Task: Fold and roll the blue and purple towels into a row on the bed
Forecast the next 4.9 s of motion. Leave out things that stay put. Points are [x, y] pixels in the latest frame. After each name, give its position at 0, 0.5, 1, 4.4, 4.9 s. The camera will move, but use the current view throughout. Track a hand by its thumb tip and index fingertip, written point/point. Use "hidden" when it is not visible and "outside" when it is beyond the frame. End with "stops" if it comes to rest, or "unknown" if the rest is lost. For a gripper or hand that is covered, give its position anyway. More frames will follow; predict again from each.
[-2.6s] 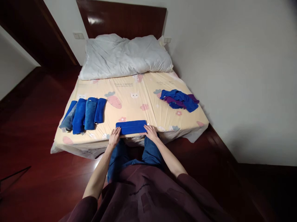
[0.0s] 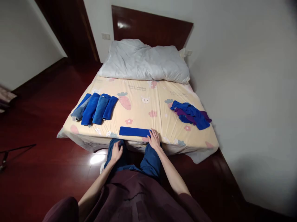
blue towel: [135, 132] [135, 133] [140, 128] [113, 109] [113, 109]
blue towel: [194, 113] [194, 113] [194, 113] [194, 113] [187, 120]
right hand: [148, 135]/[148, 129] [145, 136]/[145, 131] [143, 135]/[143, 130] [141, 122]/[140, 120] unknown

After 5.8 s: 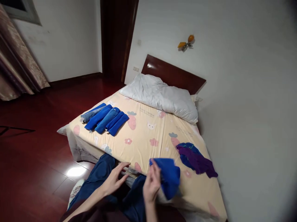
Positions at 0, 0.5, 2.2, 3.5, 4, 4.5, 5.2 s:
blue towel: [167, 175] [142, 176] [83, 175] [119, 168] [134, 154] [133, 165] [147, 162]
left hand: [128, 174]/[131, 165] [116, 182]/[126, 175] [70, 175]/[69, 173] [74, 139]/[73, 139] [89, 126]/[90, 124] [84, 132]/[82, 134] [120, 119]/[117, 120]
right hand: [152, 169]/[151, 161] [122, 186]/[120, 180] [112, 179]/[108, 175] [189, 190]/[187, 189] [196, 176]/[194, 174] [205, 197]/[202, 195] [204, 171]/[204, 171]

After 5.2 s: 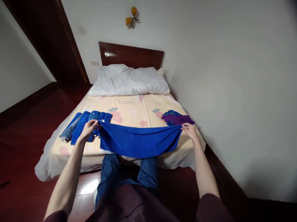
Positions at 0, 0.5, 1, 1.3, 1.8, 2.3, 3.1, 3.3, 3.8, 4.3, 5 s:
blue towel: [139, 141] [139, 124] [141, 135] [143, 137] [143, 137] [139, 141] [139, 141] [140, 136] [143, 135] [146, 136] [140, 135]
left hand: [100, 121]/[99, 123] [101, 125]/[100, 123] [108, 146]/[108, 147] [109, 151]/[109, 152] [112, 128]/[113, 128] [117, 124]/[115, 124] unknown
right hand: [182, 125]/[181, 125] [181, 130]/[180, 128] [176, 147]/[174, 147] [179, 149]/[177, 148] [156, 132]/[157, 130] unknown

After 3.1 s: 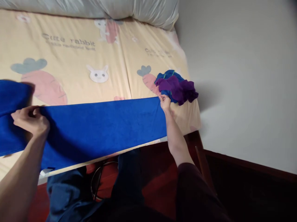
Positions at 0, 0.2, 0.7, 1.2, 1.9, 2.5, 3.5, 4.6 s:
blue towel: [111, 129] [112, 128] [117, 126] [122, 126] [110, 127] stops
right hand: [160, 96]/[160, 97] [161, 95]/[161, 97] [162, 97]/[162, 99] [162, 97]/[163, 102] [145, 108]/[146, 101] [153, 124]/[152, 114] [161, 134]/[160, 124] [125, 176]/[122, 170]

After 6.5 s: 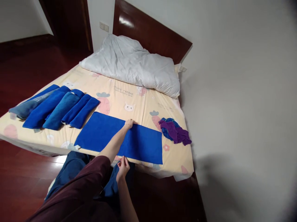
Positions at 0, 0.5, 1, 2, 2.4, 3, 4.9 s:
blue towel: [124, 139] [125, 139] [126, 140] [129, 119] [65, 199] [96, 144] [114, 136]
left hand: [133, 124]/[135, 124] [133, 121]/[134, 120] [133, 118]/[135, 118] [82, 47]/[84, 44] outside/[7, 123] [77, 97]/[80, 90] [103, 123]/[100, 121]

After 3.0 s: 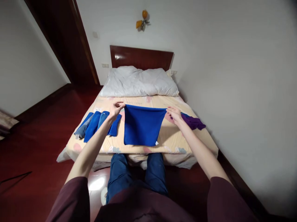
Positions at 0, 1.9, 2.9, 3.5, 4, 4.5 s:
blue towel: [142, 125] [142, 132] [142, 131] [142, 128] [142, 124] [142, 124]
left hand: [127, 105]/[124, 103] [131, 127]/[128, 127] [132, 120]/[132, 120] [131, 118]/[131, 118] [138, 121]/[138, 118] [137, 121]/[134, 118]
right hand: [165, 109]/[168, 108] [152, 128]/[156, 128] [151, 121]/[151, 121] [151, 119]/[151, 120] [143, 121]/[143, 117] [148, 121]/[149, 117]

